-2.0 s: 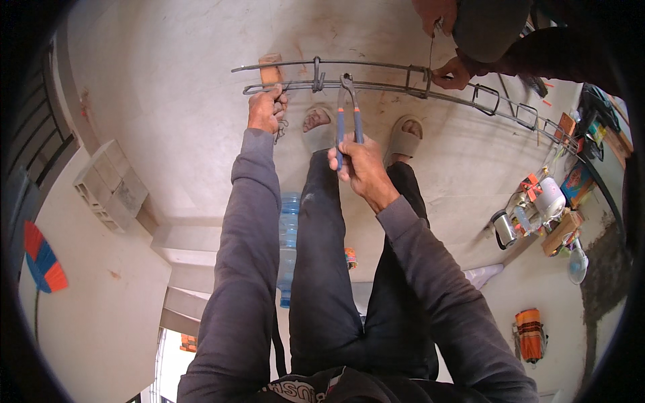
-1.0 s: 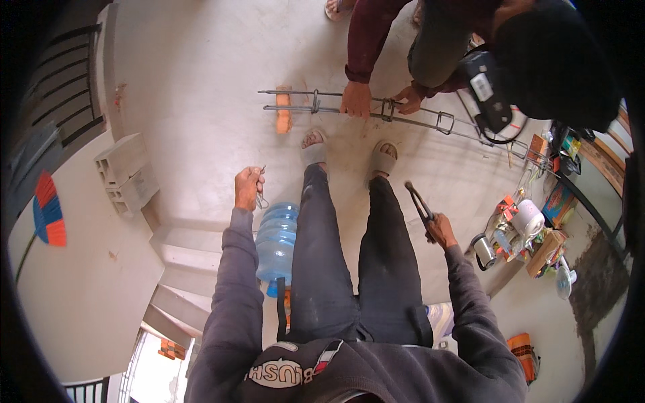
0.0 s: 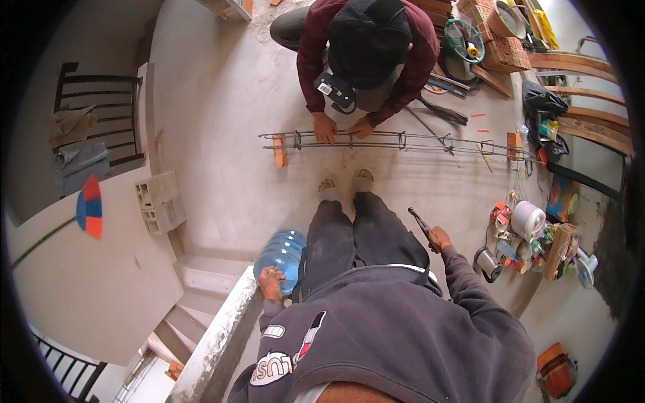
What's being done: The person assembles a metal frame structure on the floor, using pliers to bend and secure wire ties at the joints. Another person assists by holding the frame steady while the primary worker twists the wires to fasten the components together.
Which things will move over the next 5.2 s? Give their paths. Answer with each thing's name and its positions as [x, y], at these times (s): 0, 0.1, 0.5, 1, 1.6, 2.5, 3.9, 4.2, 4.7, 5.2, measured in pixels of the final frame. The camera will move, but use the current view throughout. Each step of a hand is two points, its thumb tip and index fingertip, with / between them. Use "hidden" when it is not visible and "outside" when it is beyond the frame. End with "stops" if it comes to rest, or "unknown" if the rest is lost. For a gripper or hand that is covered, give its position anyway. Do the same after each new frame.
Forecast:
pliers with blue-grey and orange handles: [423, 228] [424, 231] [420, 255] [441, 244] [381, 135] [364, 164] [452, 192] [471, 181] [487, 187] [492, 186]
thin tangled tie wire: [279, 276] [277, 268] [262, 248] [283, 211] [338, 201] [340, 222] [476, 219] [490, 206] [514, 184] [526, 192]
left hand: [271, 269]/[275, 267] [268, 263]/[271, 261] [254, 233]/[258, 231] [279, 204]/[282, 207] [280, 196]/[285, 194] [308, 205]/[314, 203] [477, 204]/[474, 202] [494, 195]/[491, 195] [509, 169]/[509, 170] [523, 186]/[523, 186]
right hand: [428, 228]/[426, 238] [428, 233]/[427, 243] [420, 261]/[417, 263] [422, 259]/[424, 254] [357, 204]/[357, 189] [362, 222]/[363, 208] [476, 232]/[481, 221] [487, 212]/[492, 205] [503, 206]/[507, 202] [528, 212]/[532, 202]

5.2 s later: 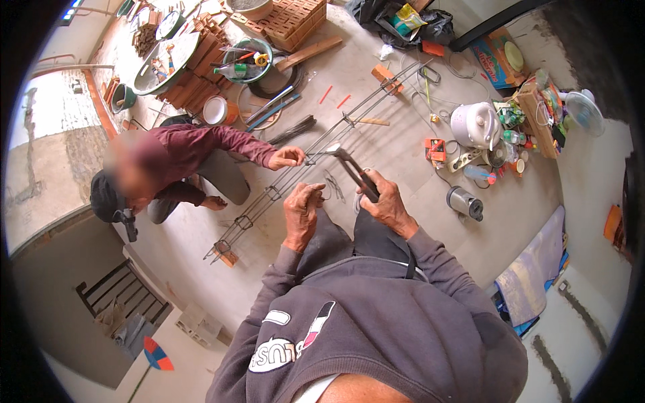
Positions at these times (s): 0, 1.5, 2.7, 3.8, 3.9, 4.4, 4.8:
pliers with blue-grey and orange handles: [354, 172] [220, 218] stops
thin tangled tie wire: [334, 187] [300, 210] [283, 189] [269, 203] [270, 200] [308, 186] [389, 160]
left hand: [318, 190]/[323, 187] [292, 207]/[296, 206] [248, 189]/[249, 194] [238, 202]/[245, 205] [243, 201]/[248, 205] [269, 198]/[270, 196] [285, 224]/[281, 222]
right hand: [364, 198]/[364, 181] [309, 209]/[303, 202] [274, 192]/[276, 196] [290, 208]/[276, 203] [291, 203]/[279, 200] [315, 183]/[310, 184] [397, 166]/[394, 165]

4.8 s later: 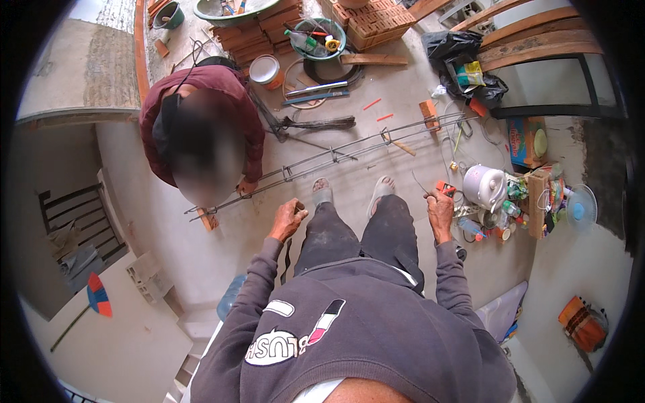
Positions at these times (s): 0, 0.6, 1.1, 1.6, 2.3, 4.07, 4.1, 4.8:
thin tangled tie wire: [424, 190] [383, 156] [373, 185] [367, 181] [362, 184] [361, 181] stops
left hand: [305, 211]/[300, 208] [320, 195]/[317, 195] [327, 157]/[319, 157] [327, 153]/[321, 161] [326, 156]/[330, 149] [326, 155]/[325, 157] stops
right hand: [429, 198]/[426, 196] [383, 163]/[377, 161] [373, 190]/[368, 191] [369, 188]/[363, 190] [366, 190]/[360, 193] [367, 188]/[360, 190] stops

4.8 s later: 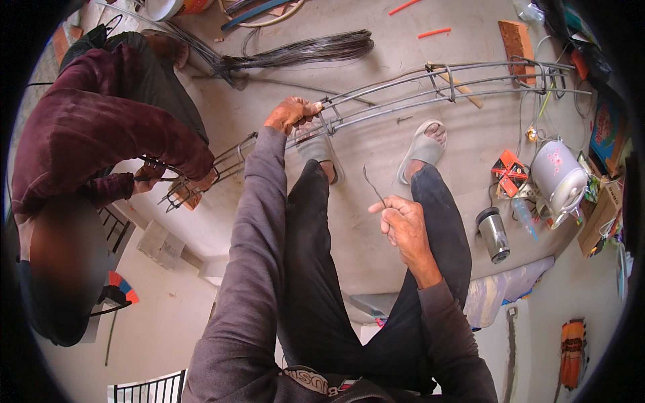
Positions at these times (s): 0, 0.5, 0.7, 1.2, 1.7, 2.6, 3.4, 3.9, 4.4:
thin tangled tie wire: [377, 192] [370, 196] [371, 197] [371, 194] [381, 188] [374, 174] [385, 169] [383, 162] [379, 145]
left hand: [323, 105]/[314, 115] [314, 121]/[322, 97] [318, 113]/[324, 95] [314, 111]/[323, 100] [313, 112]/[323, 101] [318, 112]/[317, 102] [323, 98]/[315, 103] [321, 97]/[306, 104] [315, 103]/[310, 111]
right hand: [387, 213]/[375, 214] [384, 215]/[374, 214] [383, 216]/[374, 214] [384, 213]/[375, 214] [391, 206]/[383, 207] [372, 177]/[371, 178] [353, 153]/[354, 153] [337, 134]/[339, 139] [334, 124]/[333, 122]

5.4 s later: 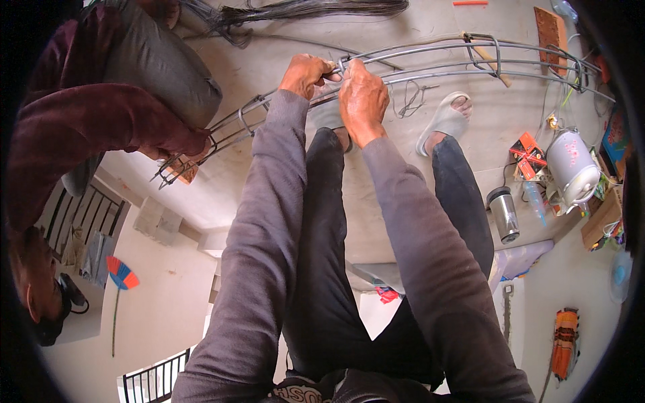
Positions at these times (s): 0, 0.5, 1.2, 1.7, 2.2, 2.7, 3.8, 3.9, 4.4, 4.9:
thin tangled tie wire: [406, 100] [415, 95] [420, 42] [415, 31] [416, 24] [417, 23] [445, 84] [448, 89] [417, 83] [396, 73]
long steel rebar frame: [345, 79] [343, 80] [352, 78] [354, 77] [354, 74] [355, 79] [357, 79] stops
left hand: [335, 65]/[335, 66] [337, 73]/[337, 62] [339, 70]/[339, 57] [341, 76]/[342, 54] [337, 69]/[340, 53] [339, 76]/[345, 60] [352, 70]/[348, 61] [353, 68]/[349, 60] [349, 71]/[347, 62] [346, 70]/[345, 63]
right hand: [349, 80]/[351, 76] [356, 85]/[350, 60] [358, 63]/[346, 51] [363, 59]/[357, 52] [360, 54]/[355, 53] [358, 54]/[362, 53] [385, 72]/[386, 68] [386, 81]/[381, 70] [424, 101]/[429, 68] [410, 86]/[409, 79]

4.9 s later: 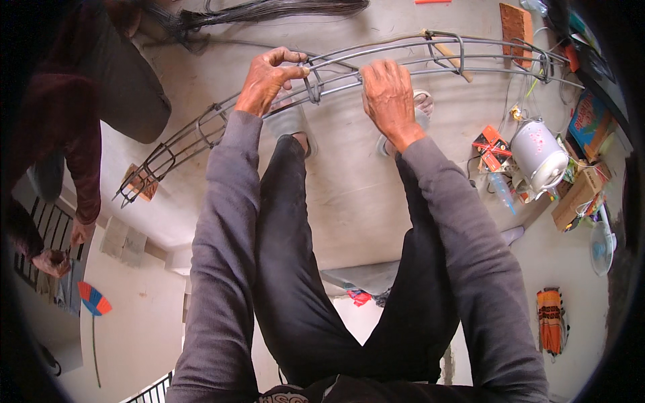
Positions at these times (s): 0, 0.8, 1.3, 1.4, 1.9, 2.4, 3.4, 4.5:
thin tangled tie wire: [355, 73] [341, 63] [334, 63] [338, 55] [365, 67] [357, 64] [370, 21] [363, 20]
left hand: [304, 72]/[302, 65] [302, 73]/[301, 64] [304, 73]/[304, 62] [304, 72]/[304, 61] [309, 72]/[305, 63] [309, 74]/[306, 62] [294, 78]/[286, 77] [291, 80]/[300, 61]
right hand: [369, 85]/[368, 78] [353, 77]/[352, 70] [355, 75]/[346, 65] [358, 49]/[350, 45] [324, 68]/[321, 73] [326, 72]/[325, 74] [318, 49]/[322, 45] [321, 56]/[317, 52]

